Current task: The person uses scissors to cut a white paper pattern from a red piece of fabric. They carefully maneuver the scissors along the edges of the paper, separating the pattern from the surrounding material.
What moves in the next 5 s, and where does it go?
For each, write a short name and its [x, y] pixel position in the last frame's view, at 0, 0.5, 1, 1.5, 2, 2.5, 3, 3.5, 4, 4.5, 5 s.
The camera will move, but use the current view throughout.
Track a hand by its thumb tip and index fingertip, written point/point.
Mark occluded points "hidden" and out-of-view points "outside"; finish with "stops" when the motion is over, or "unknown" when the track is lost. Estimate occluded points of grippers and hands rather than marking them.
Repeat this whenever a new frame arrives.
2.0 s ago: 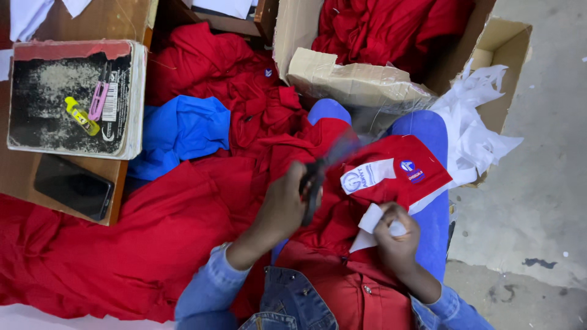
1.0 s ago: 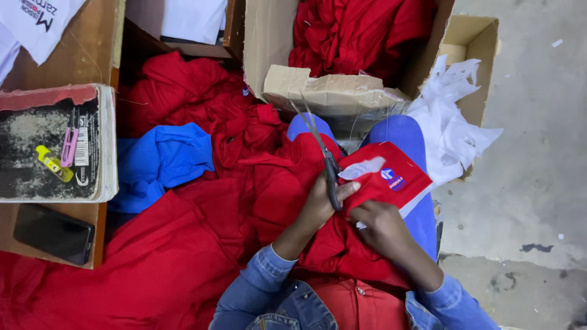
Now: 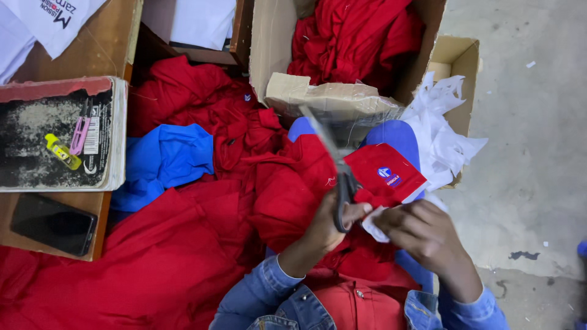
black-handled scissors: [341, 170] [337, 186] [348, 219] [331, 234] [340, 224] [321, 178] [337, 210] [311, 171] [204, 169] [319, 172] [335, 166]
red polo shirt: [344, 197] [339, 196] [347, 193] [350, 196] [347, 197] [347, 203] [347, 203] [356, 194] [372, 53] [360, 41] [360, 41]
small white backing paper scrap: [378, 223] [377, 218] [400, 215] [412, 202] [380, 215] [467, 159] [430, 136] hidden hidden hidden hidden
left hand: [369, 208]/[356, 196] [366, 203]/[348, 195] [342, 245]/[334, 235] [310, 263]/[305, 254] [326, 244]/[311, 244] [322, 203]/[310, 198] [327, 247]/[310, 229] [336, 220]/[330, 202] [266, 193]/[258, 178] [338, 212]/[331, 197] [359, 187]/[349, 175]
right hand: [390, 230]/[375, 221] [353, 225]/[371, 218] [402, 202]/[410, 224] [414, 188]/[407, 197] [380, 205]/[372, 213] [465, 148]/[467, 154] [424, 135]/[434, 126] [343, 274]/[329, 202] [377, 62]/[401, 45] [391, 166]/[408, 172] [404, 170]/[393, 168]

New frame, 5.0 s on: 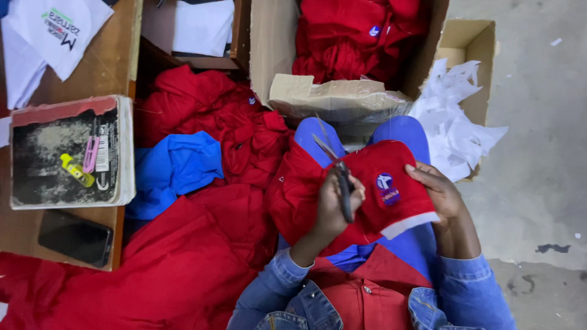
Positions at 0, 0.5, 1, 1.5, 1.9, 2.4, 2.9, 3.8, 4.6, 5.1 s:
black-handled scissors: [339, 169] [348, 187] [354, 174] [375, 180] [380, 213] [332, 161] [349, 213] [322, 159] [357, 157] [373, 243]
red polo shirt: [353, 194] [345, 194] [330, 194] [326, 187] [338, 192] [334, 201] [325, 206] [328, 203] [331, 199] [346, 193]
white backing paper sheet: hidden hidden hidden hidden [373, 241] [356, 208] [399, 167] [371, 184] [387, 179] [434, 142]
left hand: [364, 189]/[354, 177] [355, 186]/[355, 187] [361, 191]/[351, 180] [365, 195]/[342, 183] [383, 235]/[378, 212] [348, 196]/[341, 182] [371, 218]/[355, 201] [349, 206]/[336, 204] [365, 175]/[357, 167] [354, 278]/[349, 265]
right hand: [411, 170]/[400, 167] [397, 166]/[388, 165] [401, 184]/[393, 190] [359, 206]/[344, 194] [358, 185]/[368, 199] [377, 231]/[369, 229] [456, 167]/[457, 165] [382, 196]/[390, 189] [393, 191]/[395, 206] [456, 168]/[438, 156]

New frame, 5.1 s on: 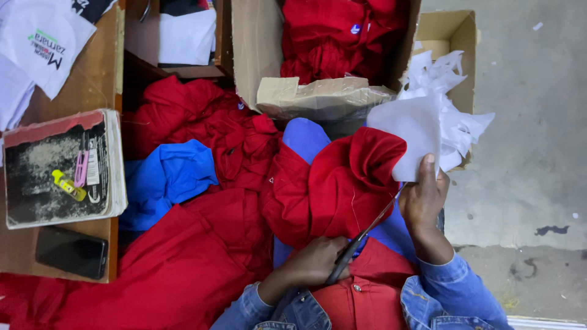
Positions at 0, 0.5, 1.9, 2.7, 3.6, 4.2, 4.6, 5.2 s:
black-handled scissors: [362, 237] [366, 235] [370, 209] [341, 209] [341, 220] [328, 223] [335, 230] [343, 238]
red polo shirt: [330, 188] [329, 189] [320, 193] [321, 187] [317, 194] [324, 189] stops
white backing paper sheet: [411, 133] [414, 136] [394, 161] [400, 183] [378, 201] [365, 227] [408, 184] [410, 178]
left hand: [346, 272]/[340, 260] [349, 271]/[342, 257] [365, 246]/[353, 236] [317, 233]/[315, 224] [339, 250]/[325, 241] [296, 240]/[294, 228] [326, 251]/[311, 251] [322, 272]/[315, 263]
right hand: [433, 156]/[417, 146] [436, 161]/[419, 149] [395, 194]/[384, 208] [450, 166]/[401, 167] [372, 227]/[378, 235] [384, 193]/[374, 199] [411, 194]/[419, 209] [423, 183]/[415, 169]

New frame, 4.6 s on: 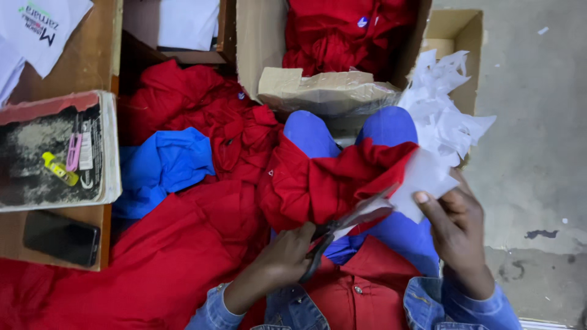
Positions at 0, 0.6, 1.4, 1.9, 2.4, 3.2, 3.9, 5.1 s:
black-handled scissors: [338, 225] [344, 234] [346, 219] [347, 223] [330, 232] [330, 220] [313, 230] [316, 231]
red polo shirt: [330, 183] [330, 185] [322, 186] [324, 187] [325, 189] [323, 184] stops
white backing paper sheet: [417, 183] [420, 177] [396, 192] [389, 205] [375, 243] [372, 213] [337, 223] [328, 234]
left hand: [327, 246]/[312, 244] [321, 267]/[314, 256] [319, 252]/[316, 239] [320, 254]/[315, 243] [292, 247]/[292, 240] [297, 246]/[297, 235] [299, 268]/[291, 260] [303, 267]/[293, 258]
right hand: [420, 194]/[427, 209] [432, 182]/[425, 168] [397, 205]/[393, 209] [391, 217]/[390, 224] [380, 204]/[368, 194] [434, 194]/[387, 203] [341, 223]/[343, 236] [332, 235]/[342, 247]

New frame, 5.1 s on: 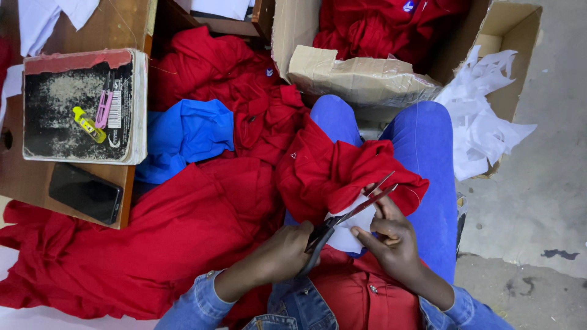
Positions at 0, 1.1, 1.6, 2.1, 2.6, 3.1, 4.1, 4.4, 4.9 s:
black-handled scissors: [335, 222] [291, 141] [274, 110] [283, 137] [80, 143] [44, 121] stops
red polo shirt: [344, 172] [360, 174] [405, 90] [374, 10] [374, 10] [374, 10] [374, 10] [374, 10] hidden
white backing paper sheet: [353, 227] [487, 117] [487, 117] hidden hidden hidden hidden hidden hidden
red polo shirt: [266, 112] [266, 112] [266, 112] [266, 112] [266, 112] [266, 112] [371, 78] [361, 34] [316, 13]
left hand: [318, 256]/[308, 245] [320, 173]/[312, 165] [336, 136]/[330, 121] [308, 165]/[298, 161] [103, 172]/[91, 170] [214, 145]/[214, 136] [340, 137]/[339, 117] [253, 111]/[247, 109] [209, 93]/[173, 83]
right hand: [354, 228]/[363, 242] [446, 148]/[477, 119] [413, 94]/[423, 73] [371, 98]/[371, 89] [372, 154]/[368, 152] [365, 157]/[364, 156] [365, 142]/[364, 134] [417, 103]/[411, 89] [366, 81]/[367, 67]

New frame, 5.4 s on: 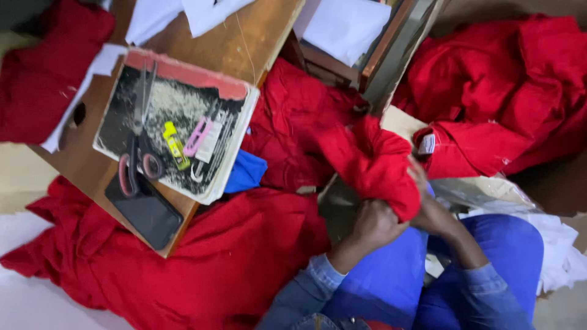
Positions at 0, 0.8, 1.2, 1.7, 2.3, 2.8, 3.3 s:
red polo shirt: [371, 165] [475, 66] [475, 66] [475, 66] hidden hidden hidden
red polo shirt: [289, 119] [289, 119] [298, 124] [416, 202] [504, 92] stops
left hand: [371, 199]/[356, 187] [292, 145]/[271, 137] [287, 168]/[273, 156] [434, 293]/[436, 260] [434, 173]/[434, 126] [459, 167]/[440, 165] [385, 164]/[389, 168]
right hand: [389, 218]/[404, 167] [470, 171]/[478, 158] [414, 194]/[425, 155] [463, 253]/[493, 198] [472, 173]/[478, 186] [468, 191]/[463, 175] [450, 166]/[462, 168]

